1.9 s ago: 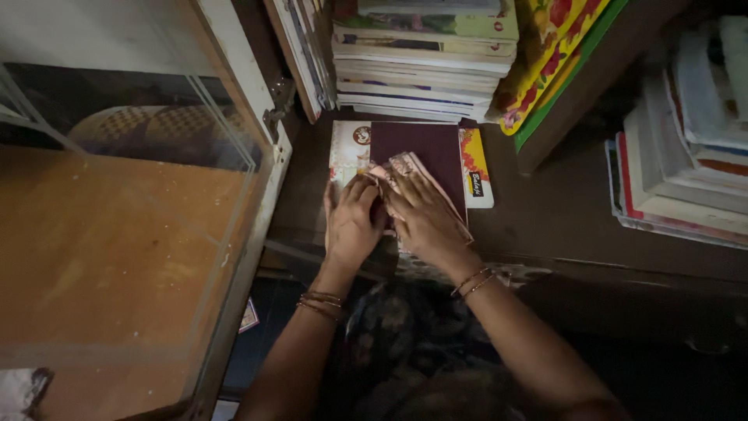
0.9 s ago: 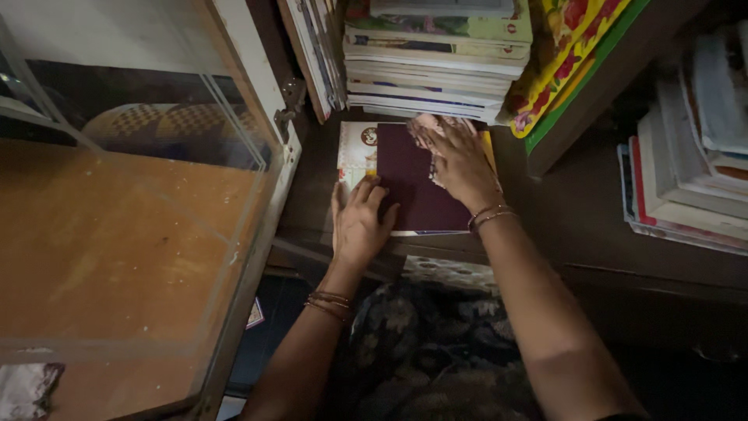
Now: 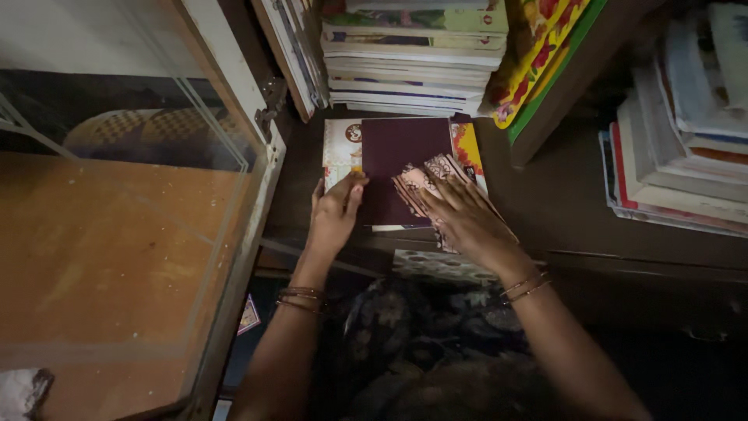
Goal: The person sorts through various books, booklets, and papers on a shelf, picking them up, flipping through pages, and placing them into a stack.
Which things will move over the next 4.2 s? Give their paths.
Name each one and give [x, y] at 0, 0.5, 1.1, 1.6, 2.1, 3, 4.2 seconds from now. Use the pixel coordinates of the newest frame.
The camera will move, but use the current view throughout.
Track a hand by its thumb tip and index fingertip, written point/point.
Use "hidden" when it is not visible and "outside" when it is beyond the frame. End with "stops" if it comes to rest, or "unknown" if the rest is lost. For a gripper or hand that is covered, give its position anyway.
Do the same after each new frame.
pink patterned cloth: [442, 191] [407, 198] [475, 178] [478, 178] [505, 174] [401, 207] [448, 153]
maroon booklet: [407, 170] [413, 169] [411, 170] [415, 166] [409, 152] [417, 171] [390, 163]
left hand: [357, 187]/[363, 179] [355, 186]/[356, 176] [395, 235]/[378, 179] [396, 219]/[380, 194] [368, 192]/[363, 188] [376, 219]/[377, 199] [343, 192]/[350, 178]
right hand: [430, 222]/[419, 186] [381, 224]/[378, 209] [465, 194]/[465, 166] [468, 191]/[469, 163] [505, 182]/[512, 153] [397, 226]/[381, 225] [455, 144]/[460, 121]

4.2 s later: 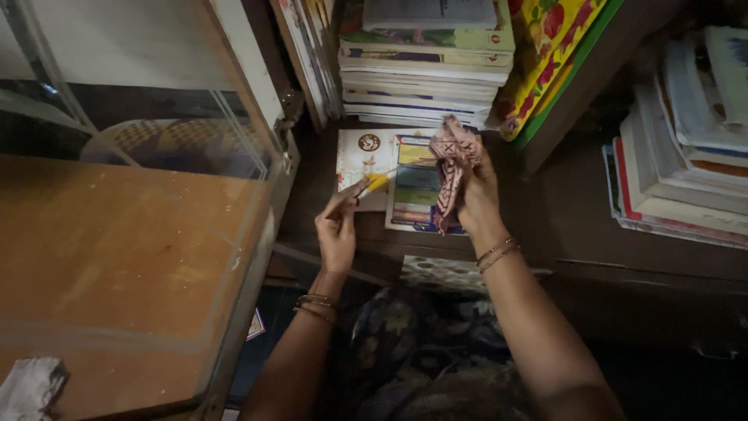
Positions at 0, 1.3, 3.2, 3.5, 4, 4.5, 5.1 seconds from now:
pink patterned cloth: [452, 166] [397, 159] [458, 174] [458, 174] [458, 174] [458, 174] [446, 169]
maroon booklet: [397, 172] [378, 185] outside outside outside outside outside
colorful white and blue booklet: [421, 187] [421, 187] [421, 187] [421, 187] [421, 187] [421, 187] [471, 143]
left hand: [352, 199]/[359, 186] [352, 193]/[359, 190] [360, 194]/[365, 196] [363, 193]/[367, 196] [359, 193]/[362, 196] [368, 195]/[368, 197] [417, 219]/[410, 186]
right hand: [460, 156]/[465, 135] [393, 177]/[381, 168] outside outside outside [563, 181]/[558, 169] [425, 194]/[430, 159]

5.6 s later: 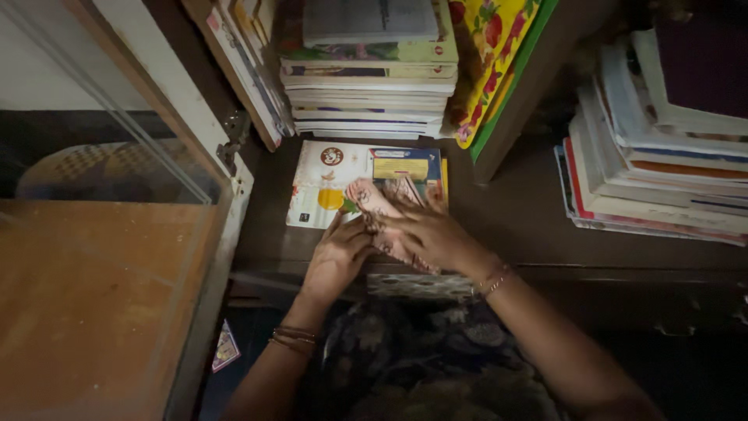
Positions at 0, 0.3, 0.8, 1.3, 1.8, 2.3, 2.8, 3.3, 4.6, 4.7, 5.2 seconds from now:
pink patterned cloth: [392, 213] [406, 165] [380, 186] [356, 184] [407, 177] [411, 214] [450, 205] [495, 193] [379, 170] [385, 175] [422, 175]
colorful white and blue booklet: [404, 178] [392, 196] [405, 182] [398, 186] [379, 195] [390, 184] [398, 191] [415, 152] [414, 196] [415, 194] [396, 186]
left hand: [372, 250]/[373, 238] [378, 250]/[377, 235] [376, 250]/[378, 237] [379, 252]/[379, 234] [382, 248]/[373, 234] [377, 251]/[374, 227] [384, 246]/[387, 235] [339, 150]/[352, 164] [361, 217]/[363, 200] [360, 218]/[360, 199] [371, 220]/[366, 197]
right hand: [397, 236]/[377, 219] [400, 172]/[389, 146] [379, 215]/[361, 195] [366, 204]/[344, 188] [388, 205]/[385, 181] [416, 240]/[401, 219] [460, 218]/[455, 197] [504, 196]/[495, 187] [372, 201]/[365, 172] [376, 200]/[367, 176] [397, 197]/[402, 170]

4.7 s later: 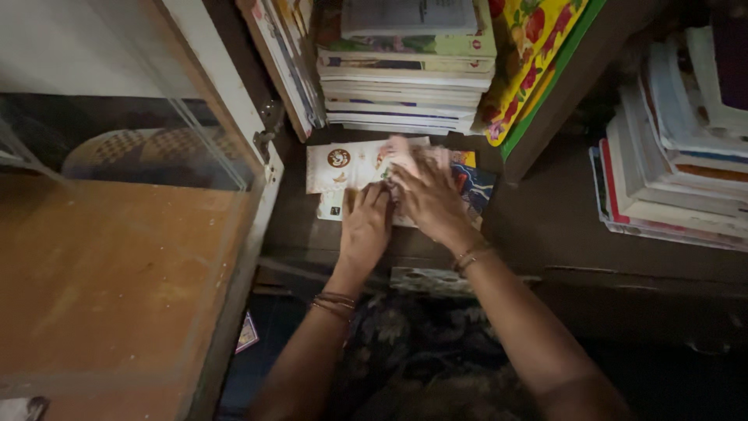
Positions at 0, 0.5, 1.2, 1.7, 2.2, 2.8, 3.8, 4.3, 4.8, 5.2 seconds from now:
pink patterned cloth: [411, 167] [449, 169] [442, 210] [392, 179] [381, 175] [459, 169] [428, 208] [377, 182] [423, 163] [462, 181]
colorful white and blue booklet: [442, 187] [423, 178] [439, 183] [440, 184] [440, 185] [423, 187] [432, 179] [429, 179] [411, 179] [423, 183]
left hand: [385, 209]/[386, 190] [396, 211]/[392, 188] [384, 213]/[386, 201] [383, 218]/[386, 200] [379, 221]/[384, 203] [382, 221]/[381, 204] [384, 223]/[384, 205] [381, 223]/[384, 207] [408, 226]/[382, 200] [408, 225]/[386, 205]
right hand: [401, 191]/[394, 168] [423, 189]/[429, 163] [437, 241]/[421, 210] [395, 204]/[377, 185] [394, 196]/[372, 189] [447, 189]/[451, 164] [421, 235]/[415, 211] [389, 205]/[367, 197] [407, 182]/[411, 154] [451, 210]/[460, 177]

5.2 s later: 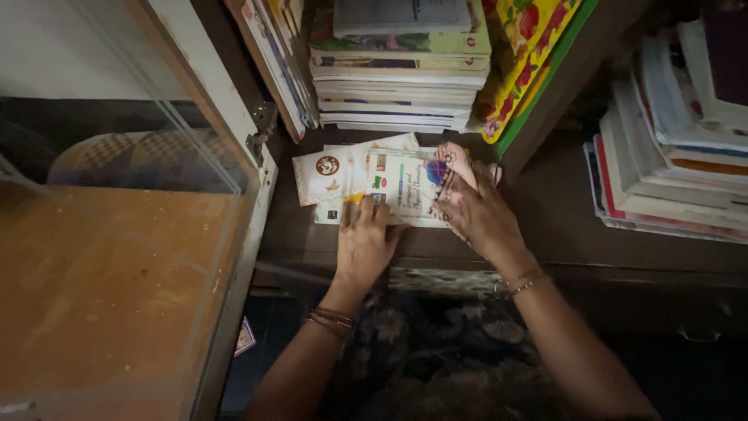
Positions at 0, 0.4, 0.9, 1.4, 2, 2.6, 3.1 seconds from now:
pink patterned cloth: [459, 181] [409, 175] [458, 187] [410, 200] [404, 193] [394, 159] [452, 158]
colorful white and blue booklet: [421, 184] [426, 179] [419, 178] [422, 175] [426, 174] [431, 171] [419, 176]
left hand: [407, 226]/[385, 207] [406, 227]/[389, 208] [404, 224]/[388, 205] [389, 223]/[381, 201] [385, 223]/[383, 208] [396, 221]/[385, 211] [397, 220]/[384, 210]
right hand: [449, 211]/[458, 177] [397, 201]/[391, 190] [447, 210]/[445, 184] [405, 229]/[403, 216] [394, 218]/[391, 201] [380, 187]/[365, 165] [442, 168]/[444, 158]

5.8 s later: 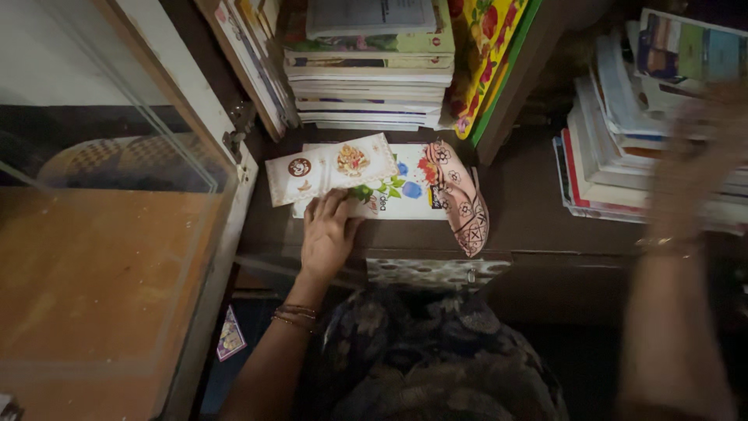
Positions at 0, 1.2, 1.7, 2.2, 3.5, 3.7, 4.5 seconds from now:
pink patterned cloth: [458, 196] [412, 171] [402, 157] [425, 167] [388, 154] [343, 160] [387, 160]
white envelope with deity print: [332, 170] [332, 170] [332, 170] [341, 166] [365, 261] stops
left hand: [360, 217]/[353, 196] [361, 219]/[354, 195] [361, 218]/[354, 195] [316, 175]/[295, 149] [338, 244]/[330, 235] [338, 239]/[330, 230] [333, 235]/[325, 219]

